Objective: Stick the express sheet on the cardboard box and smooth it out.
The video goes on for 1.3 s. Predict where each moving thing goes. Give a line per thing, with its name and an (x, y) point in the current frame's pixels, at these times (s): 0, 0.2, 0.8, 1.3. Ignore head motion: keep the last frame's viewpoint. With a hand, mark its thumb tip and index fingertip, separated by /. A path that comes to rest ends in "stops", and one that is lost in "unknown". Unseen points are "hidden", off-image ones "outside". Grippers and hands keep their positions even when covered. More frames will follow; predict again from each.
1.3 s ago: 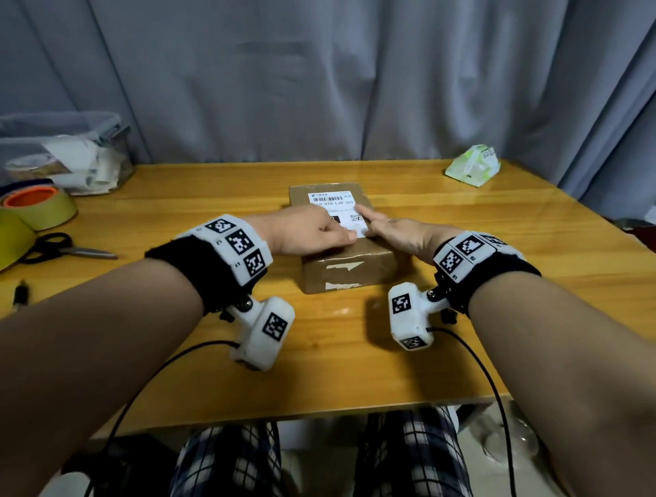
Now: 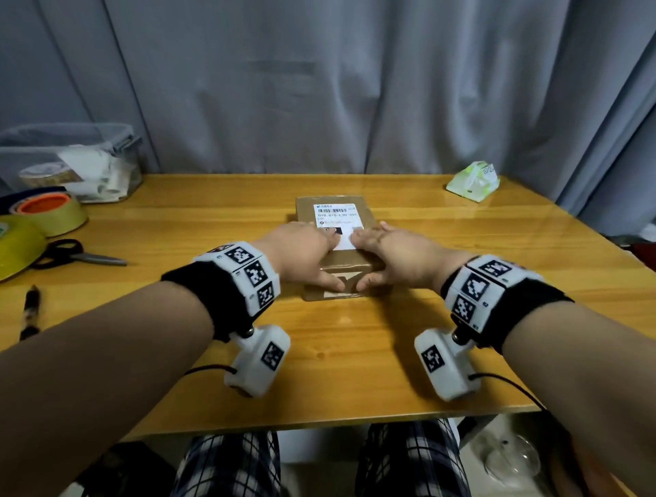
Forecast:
left hand: (346, 287)/(335, 242) (353, 255)/(322, 247) (337, 220)/(325, 199) (319, 198)/(302, 189)
right hand: (355, 289)/(350, 231) (353, 248)/(360, 247) (333, 205)/(336, 200) (344, 204)/(355, 192)

